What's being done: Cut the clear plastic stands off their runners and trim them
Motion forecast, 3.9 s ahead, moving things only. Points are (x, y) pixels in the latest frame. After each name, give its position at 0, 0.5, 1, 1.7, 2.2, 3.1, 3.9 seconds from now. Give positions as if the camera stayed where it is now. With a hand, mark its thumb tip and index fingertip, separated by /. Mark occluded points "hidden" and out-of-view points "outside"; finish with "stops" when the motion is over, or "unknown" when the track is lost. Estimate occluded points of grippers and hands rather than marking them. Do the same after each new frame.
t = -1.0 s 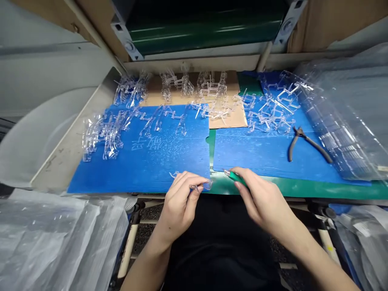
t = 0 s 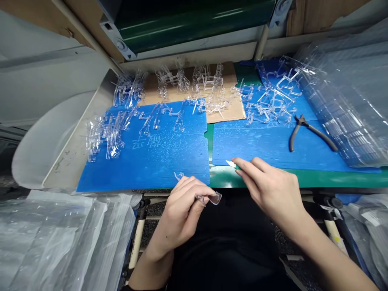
green utility knife: (238, 167) (225, 198) (225, 206) (225, 206) (224, 211) (244, 197) (244, 215)
clear plastic stand: (201, 193) (207, 199) (208, 208) (208, 210) (209, 213) (216, 228) (227, 265)
left hand: (205, 193)/(214, 197) (207, 202)/(217, 213) (208, 208)/(215, 221) (207, 210)/(216, 223) (209, 213)/(215, 226) (217, 230)/(224, 243) (228, 265)/(232, 275)
right hand: (238, 173)/(232, 164) (229, 205)/(219, 199) (228, 216)/(218, 212) (229, 216)/(216, 214) (229, 221)/(217, 218) (216, 217)/(216, 224) (230, 262)/(227, 275)

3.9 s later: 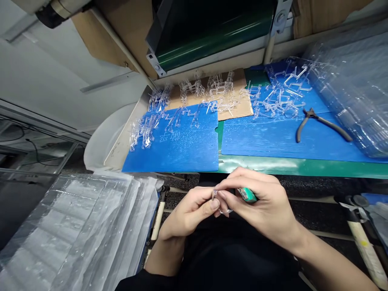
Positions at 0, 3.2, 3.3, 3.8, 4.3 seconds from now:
green utility knife: (247, 195) hidden hidden (187, 169) (251, 133)
left hand: (221, 202)/(226, 217) (1, 279)/outside (2, 277)/outside unknown

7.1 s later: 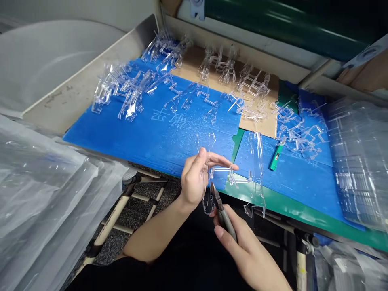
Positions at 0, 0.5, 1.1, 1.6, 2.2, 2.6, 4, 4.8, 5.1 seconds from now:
grey-handled cutting pliers: (222, 212) (223, 206) (226, 205) (246, 186) (268, 207) (265, 207) (347, 202) (261, 215) (259, 212)
clear plastic stand: (207, 174) (211, 173) (215, 175) (211, 154) (199, 147) stops
clear plastic stand: (257, 174) (257, 174) (260, 179) (253, 157) (232, 146) (228, 150) (249, 181) (244, 180) (245, 180)
clear plastic runner: (231, 175) (233, 176) (237, 180) (233, 165) (230, 155) (234, 159) (274, 186) stops
left hand: (204, 143)/(230, 164) (207, 144)/(231, 165) (211, 146)/(235, 169) (230, 131)/(227, 147) (230, 133)/(231, 143) (214, 147)/(224, 155) (260, 186)/(246, 187) (251, 184)/(241, 189) (252, 183)/(242, 189)
right hand: (215, 223)/(209, 217) (216, 221)/(210, 214) (217, 221)/(212, 218) (231, 194)/(228, 203) (256, 219)/(243, 225) (250, 217)/(240, 222) (286, 189)/(288, 188) (247, 230)/(239, 223) (246, 228)/(239, 223)

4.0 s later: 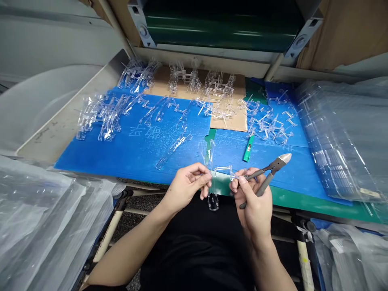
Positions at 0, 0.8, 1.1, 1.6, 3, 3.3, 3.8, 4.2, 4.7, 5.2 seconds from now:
green utility knife: (249, 147) (249, 147) (249, 147) (249, 147) (254, 148) (252, 166) (234, 215) (235, 217) (231, 218) (231, 212)
grey-handled cutting pliers: (268, 172) (216, 202) (217, 201) (228, 177) (297, 145) stops
clear plastic stand: (210, 173) (203, 173) (204, 173) (217, 158) (181, 181) (196, 191) (211, 206) (212, 209) (211, 212) (213, 214)
clear plastic runner: (230, 173) (225, 174) (226, 175) (238, 152) hidden hidden hidden hidden hidden hidden
left hand: (214, 175)/(209, 179) (205, 174)/(201, 181) (206, 174)/(202, 181) (228, 152)/(216, 159) (184, 182)/(193, 183) (196, 190)/(201, 191) (209, 204)/(213, 205) (209, 206)/(214, 208) (208, 209)/(213, 211) (208, 211)/(215, 216)
right hand: (240, 174)/(246, 173) (210, 217)/(206, 213) (210, 216)/(208, 214) (219, 182)/(224, 191) (258, 153)/(258, 146) (251, 169)/(247, 165) (236, 216)/(229, 210) (235, 218)/(229, 211) (232, 220)/(225, 215) (234, 209)/(228, 205)

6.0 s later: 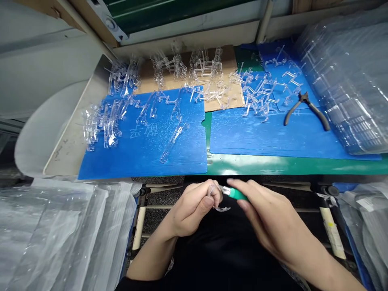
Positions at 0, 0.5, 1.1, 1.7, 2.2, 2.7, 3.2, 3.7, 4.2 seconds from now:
green utility knife: (235, 194) (232, 207) (234, 206) (240, 187) (260, 191) (268, 186) (254, 179) (236, 193) (239, 178)
clear plastic stand: (216, 198) (216, 204) (216, 202) (217, 210) (187, 181) (197, 174) (207, 177) (209, 185) (214, 192)
left hand: (213, 199)/(216, 209) (212, 203)/(211, 209) (214, 203)/(213, 208) (214, 208)/(213, 215) (159, 169)/(176, 189) (163, 157)/(183, 159) (213, 180)/(218, 183) (216, 190)/(213, 191) (219, 197)/(214, 197)
right hand: (241, 200)/(227, 184) (238, 214)/(230, 210) (238, 216)/(229, 212) (238, 194)/(232, 193) (228, 192)/(235, 184) (234, 180)/(234, 182) (235, 187)/(231, 167) (238, 198)/(233, 191) (241, 182)/(236, 177)

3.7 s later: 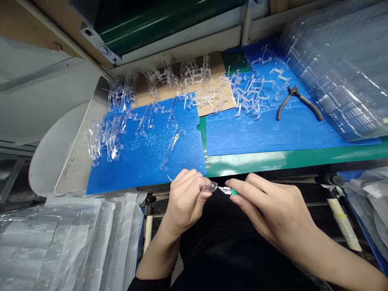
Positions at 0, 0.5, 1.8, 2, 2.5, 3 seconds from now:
green utility knife: (232, 192) (234, 177) (264, 196) (264, 202) (262, 205) (249, 205)
clear plastic stand: (205, 187) (210, 193) (217, 195) (215, 195) (215, 195) (218, 191)
left hand: (210, 191)/(210, 192) (214, 197)/(211, 198) (218, 198)/(217, 204) (216, 196)/(217, 203) (217, 197)/(215, 205) (219, 192)/(214, 201)
right hand: (233, 196)/(229, 190) (235, 180)/(232, 176) (223, 200)/(228, 193) (226, 199)/(220, 194) (229, 197)/(225, 198) (237, 189)/(236, 197)

